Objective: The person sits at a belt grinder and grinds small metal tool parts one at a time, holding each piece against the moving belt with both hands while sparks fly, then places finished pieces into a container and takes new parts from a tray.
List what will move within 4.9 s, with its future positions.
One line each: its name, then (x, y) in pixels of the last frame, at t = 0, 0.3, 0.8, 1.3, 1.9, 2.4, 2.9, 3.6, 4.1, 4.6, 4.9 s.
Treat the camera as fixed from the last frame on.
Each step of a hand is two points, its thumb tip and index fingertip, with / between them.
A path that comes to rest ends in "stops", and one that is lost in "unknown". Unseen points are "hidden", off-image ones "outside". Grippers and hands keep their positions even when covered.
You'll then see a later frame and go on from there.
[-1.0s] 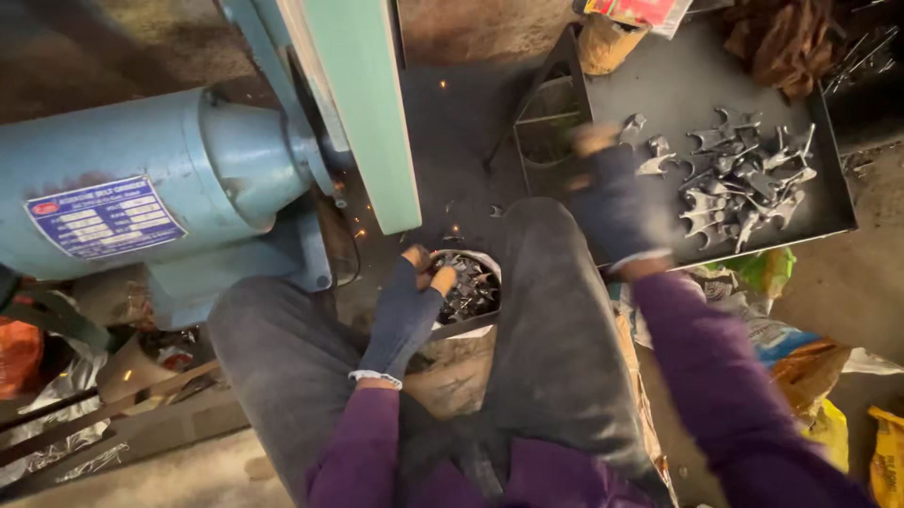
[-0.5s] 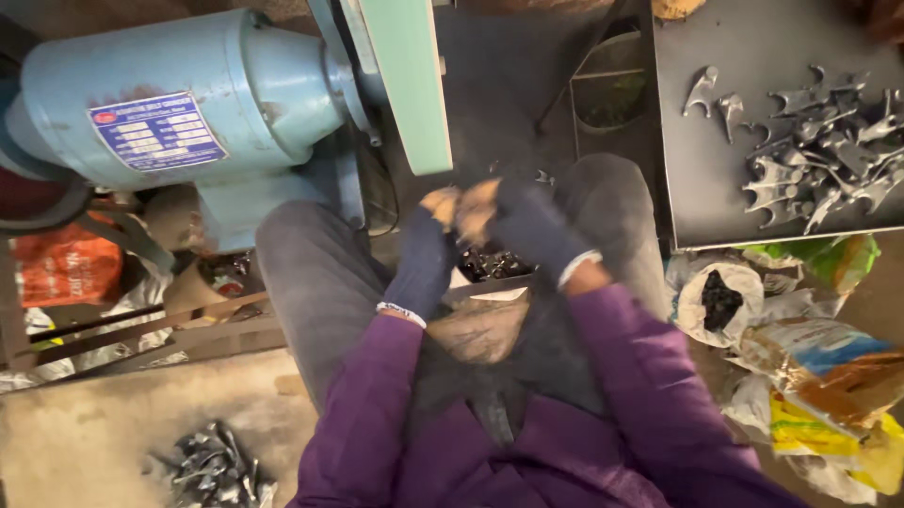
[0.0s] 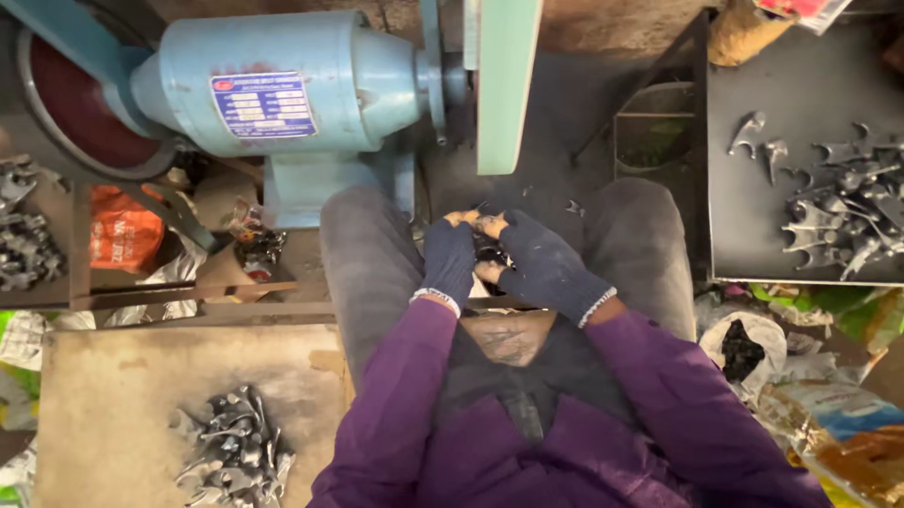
small forked metal part: (483, 226) (515, 198) (534, 165) (502, 187) (498, 214) (515, 189) (501, 193) (487, 188) (479, 195) (506, 200) (500, 209)
left hand: (470, 218)/(480, 213) (494, 205)/(488, 193) (531, 187)/(534, 186) (482, 186)/(483, 180) (475, 215)/(484, 215) (520, 187)/(524, 199) (501, 198)/(509, 197) (470, 186)/(473, 186) (461, 197)/(478, 205) (486, 205)/(498, 209) (479, 212)/(496, 211)
right hand: (487, 268)/(480, 232) (517, 213)/(513, 214) (544, 156)/(549, 130) (502, 199)/(507, 199) (500, 220)/(502, 206) (525, 207)/(519, 222) (528, 210)/(522, 200) (487, 194)/(491, 195) (483, 205)/(485, 200) (495, 217)/(485, 194) (485, 227)/(484, 193)

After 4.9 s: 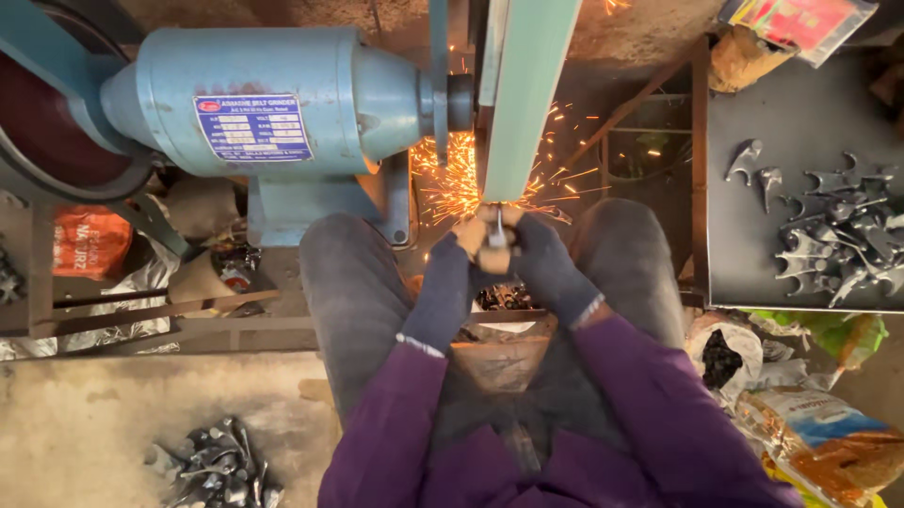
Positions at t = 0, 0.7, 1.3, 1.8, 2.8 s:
small forked metal part: (743, 159) (743, 159) (743, 159) (744, 145) (525, 202)
left hand: (475, 232)/(492, 230) (474, 226)/(505, 233) (486, 223)/(487, 223) (528, 262)/(517, 247) (506, 214)/(513, 208)
right hand: (483, 250)/(482, 213) (490, 235)/(482, 219) (504, 217)/(498, 210) (736, 134)/(771, 122) (530, 222)/(534, 215)

